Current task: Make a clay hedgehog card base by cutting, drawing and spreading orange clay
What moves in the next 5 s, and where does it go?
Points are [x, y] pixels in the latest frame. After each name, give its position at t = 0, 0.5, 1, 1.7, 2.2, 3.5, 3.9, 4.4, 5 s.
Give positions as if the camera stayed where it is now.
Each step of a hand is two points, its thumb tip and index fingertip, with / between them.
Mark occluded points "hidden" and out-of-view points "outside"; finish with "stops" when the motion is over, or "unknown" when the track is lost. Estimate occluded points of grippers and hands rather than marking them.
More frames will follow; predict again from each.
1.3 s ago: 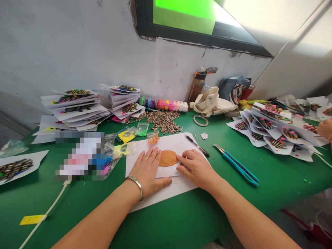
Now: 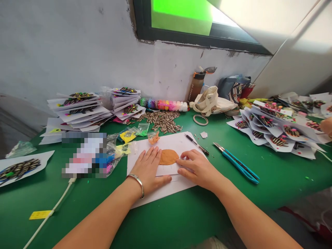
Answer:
left hand: [171, 177]/[161, 151] [171, 177]/[162, 152] [171, 177]/[161, 151] [170, 177]/[161, 151] [170, 177]/[162, 152] [168, 172]/[163, 151] [167, 171]/[163, 149] [158, 172]/[157, 155] [160, 173]/[157, 155]
right hand: [180, 170]/[175, 164] [179, 171]/[174, 166] [179, 173]/[173, 164] [181, 169]/[175, 160] [178, 166]/[173, 155] [185, 160]/[181, 163] [184, 169]/[179, 172] [184, 163]/[180, 167] [171, 163]/[168, 167]

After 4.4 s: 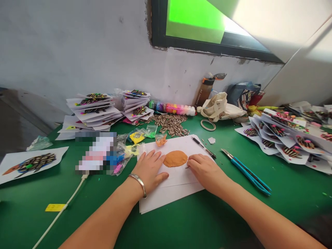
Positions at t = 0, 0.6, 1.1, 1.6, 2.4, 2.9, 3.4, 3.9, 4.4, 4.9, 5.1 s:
right hand: [192, 167]/[188, 170] [180, 165]/[176, 169] [187, 155]/[184, 157] [191, 153]/[187, 150] [178, 169]/[173, 165] [177, 171]/[170, 165] [176, 172]/[171, 168] [176, 172]/[172, 170] [177, 171]/[174, 170] stops

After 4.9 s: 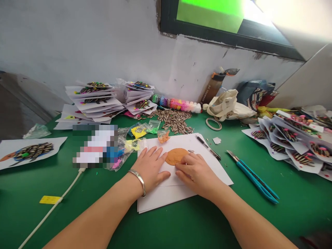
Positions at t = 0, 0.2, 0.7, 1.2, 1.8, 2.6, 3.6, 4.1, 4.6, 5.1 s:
right hand: [180, 169]/[179, 173] [180, 169]/[177, 171] [175, 172]/[172, 169] [176, 169]/[171, 164] [194, 151]/[189, 150] [191, 154]/[185, 154] [176, 166]/[176, 172] [174, 165]/[174, 170] [171, 162]/[171, 167] [170, 160]/[170, 166]

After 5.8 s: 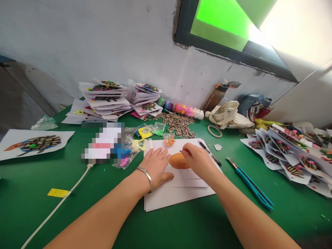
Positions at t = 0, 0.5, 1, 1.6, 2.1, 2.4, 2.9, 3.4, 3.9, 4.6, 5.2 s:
right hand: [187, 151]/[186, 156] [196, 152]/[193, 156] [196, 153]/[192, 154] [195, 153]/[191, 148] [188, 158]/[182, 155] [188, 158]/[182, 156] [189, 159]/[182, 156] [188, 161]/[182, 158] [184, 165]/[178, 159] [186, 164]/[182, 155] [184, 160]/[181, 155]

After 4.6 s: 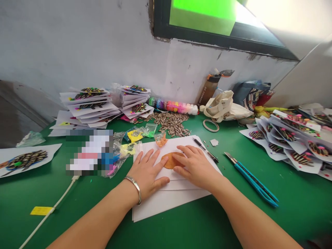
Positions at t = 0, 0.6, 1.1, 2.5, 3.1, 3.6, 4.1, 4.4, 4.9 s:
right hand: [176, 166]/[173, 157] [174, 162]/[172, 157] [179, 159]/[175, 153] [188, 159]/[185, 162] [190, 163]/[185, 163] [171, 191]/[164, 167] [171, 189]/[164, 166] [172, 187]/[165, 168] [170, 184]/[163, 166]

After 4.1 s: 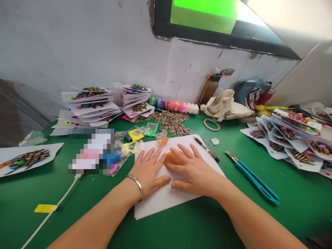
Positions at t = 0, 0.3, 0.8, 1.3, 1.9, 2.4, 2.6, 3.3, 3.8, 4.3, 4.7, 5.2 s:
small plastic bag of yellow clay: [136, 134] [136, 134] [136, 134] [136, 134] [136, 134] [136, 134] [136, 134] [138, 129] [166, 163] [164, 156] [166, 158] [169, 158]
left hand: [170, 177]/[166, 156] [170, 178]/[166, 155] [171, 177]/[166, 155] [170, 178]/[166, 155] [161, 164]/[165, 151] [154, 157]/[159, 150] [154, 155]/[157, 149] [140, 135]/[139, 138] [168, 155]/[169, 164] [167, 155]/[164, 164] [166, 156]/[167, 162] [169, 156]/[167, 164]
right hand: [173, 187]/[166, 165] [174, 185]/[166, 166] [171, 183]/[165, 165] [173, 176]/[167, 162] [176, 167]/[170, 166] [180, 162]/[177, 165] [179, 162]/[178, 166] [183, 161]/[180, 165] [170, 159]/[173, 161] [166, 156]/[169, 160] [165, 156]/[166, 159] [168, 154]/[169, 159]

